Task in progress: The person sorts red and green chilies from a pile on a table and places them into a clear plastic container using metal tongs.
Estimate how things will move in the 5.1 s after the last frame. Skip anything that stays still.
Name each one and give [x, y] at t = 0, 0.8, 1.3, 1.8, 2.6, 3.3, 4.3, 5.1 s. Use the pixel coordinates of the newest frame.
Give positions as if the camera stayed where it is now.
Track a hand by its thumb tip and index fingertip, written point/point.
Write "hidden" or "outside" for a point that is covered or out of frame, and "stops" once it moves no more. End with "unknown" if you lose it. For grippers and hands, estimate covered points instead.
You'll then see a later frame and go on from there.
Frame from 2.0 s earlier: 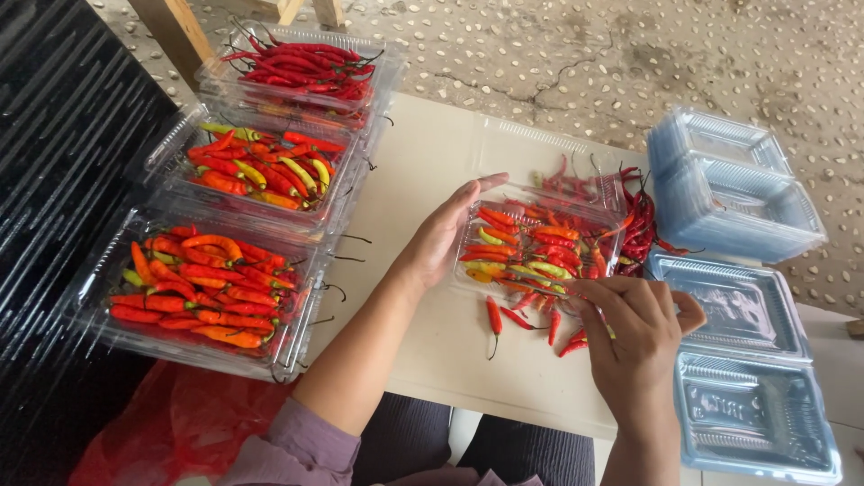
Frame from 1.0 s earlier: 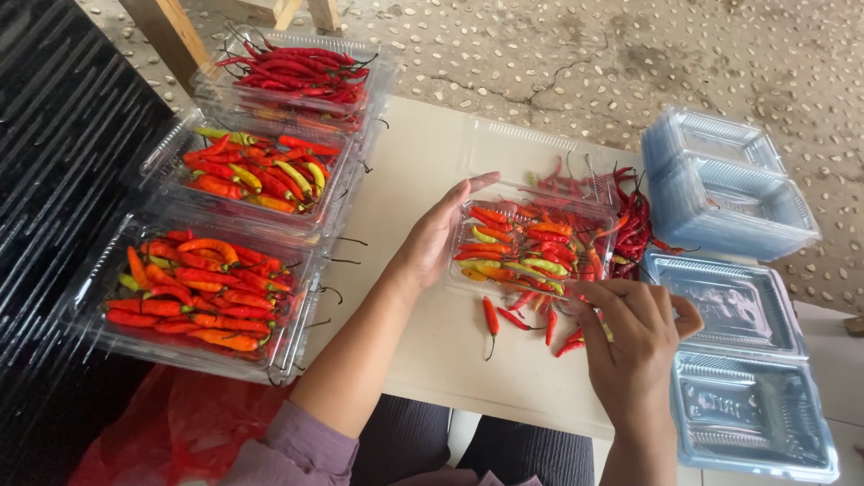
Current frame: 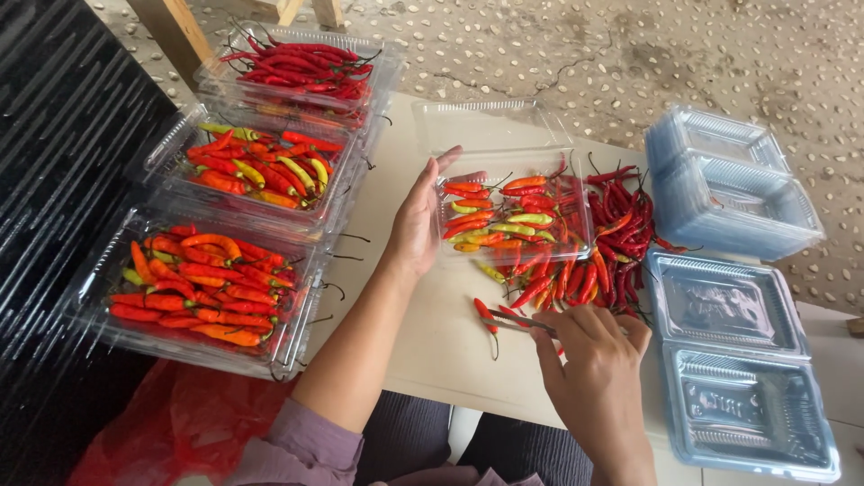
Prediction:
clear plastic clamshell container with chilies: [513, 208] [542, 257] [542, 256] [525, 229] [514, 203] [526, 218] [531, 227] [516, 202]
metal tongs: [535, 325] [589, 257] [569, 245] [623, 271] [568, 293] [576, 234] [572, 227] [593, 290]
left hand: [433, 159]/[460, 149] [488, 191]/[524, 190] [491, 195]/[525, 191] [455, 170]/[486, 161] [432, 158]/[460, 148] [453, 169]/[481, 157] [459, 173]/[488, 164] [435, 158]/[463, 149]
right hand: [537, 330]/[537, 323] [610, 262]/[607, 255] [590, 256]/[582, 251] [654, 292]/[658, 277] [585, 304]/[577, 293] [603, 243]/[594, 234] [597, 235]/[595, 227] [600, 294]/[595, 288]

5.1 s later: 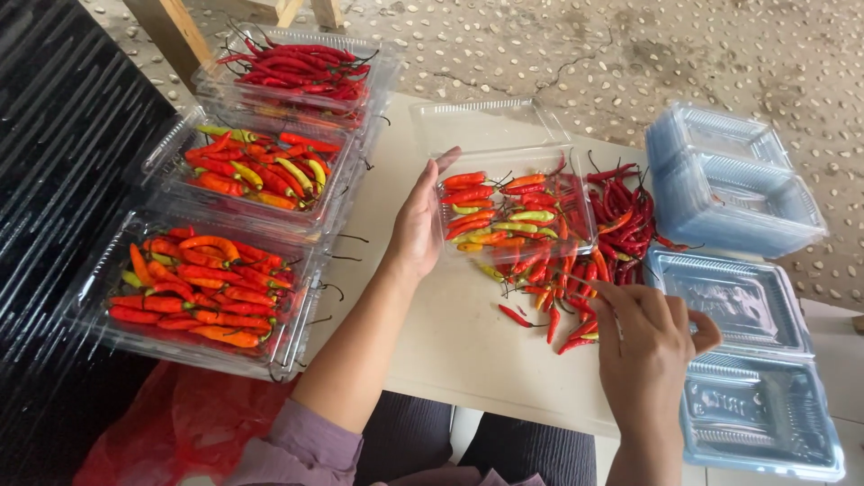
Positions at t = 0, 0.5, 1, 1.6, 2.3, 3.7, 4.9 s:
clear plastic clamshell container with chilies: [516, 204] [514, 206] [513, 204] [511, 200] [509, 206] [528, 236] [507, 191]
metal tongs: [594, 292] [570, 280] [584, 298] [590, 303] [594, 304] [602, 237] [626, 301]
left hand: [433, 161]/[461, 151] [432, 162]/[460, 150] [431, 162]/[459, 151] [426, 161]/[454, 148] [432, 162]/[457, 152] [459, 174]/[490, 169] [422, 154]/[450, 146]
right hand: [601, 296]/[596, 290] [579, 278]/[572, 280] [610, 300]/[601, 294] [628, 314]/[621, 303] [627, 312]/[621, 298] [631, 247]/[627, 240] [654, 317]/[655, 304]

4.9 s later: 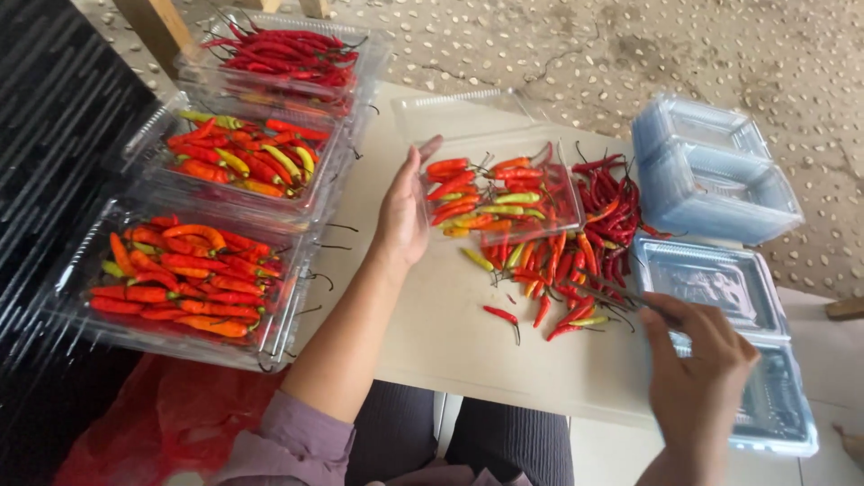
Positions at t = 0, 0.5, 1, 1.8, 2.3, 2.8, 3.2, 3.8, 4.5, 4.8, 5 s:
clear plastic clamshell container with chilies: [499, 186] [499, 184] [499, 185] [500, 185] [498, 183] [493, 183] [496, 182] [496, 184] [505, 200] [511, 209] [507, 206]
metal tongs: [618, 296] [579, 295] [568, 298] [544, 300] [548, 300] [545, 302] [569, 305] [561, 291] [578, 253] [524, 213] [548, 214]
small red chili: hidden hidden [514, 281] [514, 281] [514, 281] [514, 281] [514, 281] [515, 281] [523, 235] [482, 206] hidden
left hand: [414, 148]/[442, 140] [411, 144]/[441, 136] [415, 144]/[442, 135] [418, 144]/[446, 137] [416, 145]/[445, 136] [411, 145]/[439, 136] [410, 144]/[439, 135] [410, 144]/[439, 134] [428, 152]/[454, 143] [443, 159]/[467, 149] [433, 154]/[461, 147]
right hand: [646, 310]/[647, 298] [592, 303]/[587, 293] [583, 302]/[580, 295] [572, 303]/[562, 304] [572, 304]/[565, 303] [567, 311]/[565, 307] [589, 311]/[586, 311] [588, 300]/[581, 302] [601, 261]/[597, 257] [537, 221]/[540, 212] [580, 225]/[578, 221]

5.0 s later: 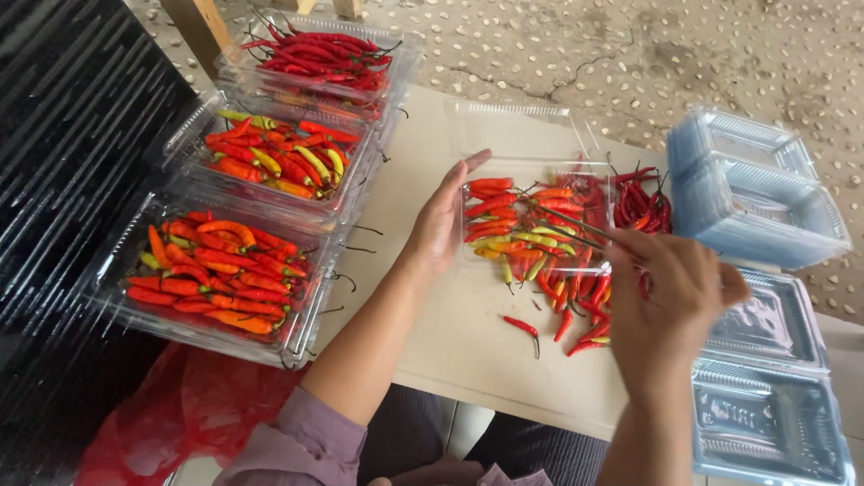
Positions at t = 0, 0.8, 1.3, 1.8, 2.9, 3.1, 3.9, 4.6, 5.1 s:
clear plastic clamshell container with chilies: [536, 217] [526, 195] [539, 222] [546, 235] [525, 194] [525, 192] [526, 197] [535, 212] [539, 229]
metal tongs: [581, 229] [571, 329] [639, 269] [631, 244] [641, 308] [630, 316] [659, 309] [579, 251] [566, 258]
left hand: [464, 162]/[492, 154] [447, 149]/[473, 139] [471, 162]/[500, 153] [484, 169]/[516, 162] [441, 149]/[471, 140] [443, 150]/[471, 141] [449, 154]/[474, 139] [463, 163]/[491, 152] [472, 169]/[501, 159]
right hand: [613, 243]/[612, 238] [595, 334]/[587, 329] [669, 282]/[668, 275] [662, 247]/[656, 245] [659, 318]/[658, 314] [649, 327]/[649, 321] [697, 329]/[699, 322] [609, 273]/[605, 267] [596, 267]/[588, 260]

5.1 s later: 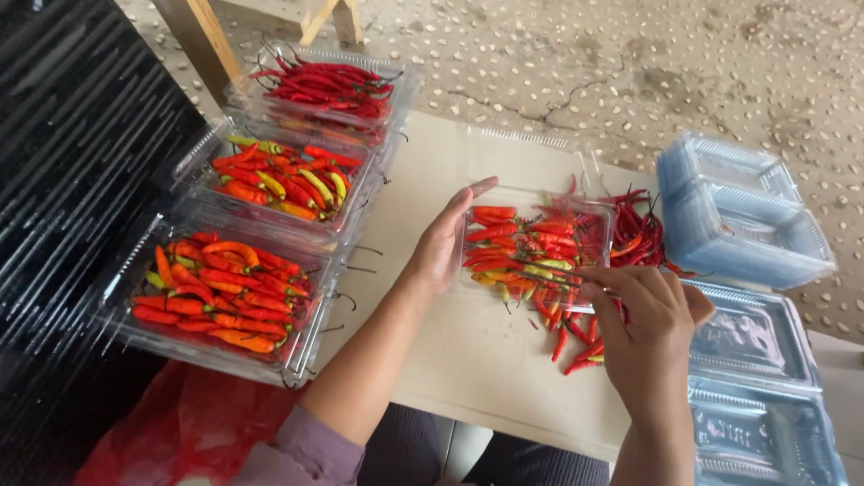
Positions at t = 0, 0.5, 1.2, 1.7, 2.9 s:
clear plastic clamshell container with chilies: [535, 248] [531, 237] [522, 222] [520, 217] [515, 216]
metal tongs: [560, 277] [692, 291] [635, 329] [640, 321] [619, 316]
left hand: [469, 191]/[496, 181] [463, 184]/[490, 173] [439, 178]/[467, 166] [431, 176]/[460, 163] [433, 174]/[460, 159]
right hand: [589, 285]/[581, 278] [728, 326]/[733, 308] [647, 346]/[652, 334] [655, 336]/[651, 323] [625, 322]/[623, 310]

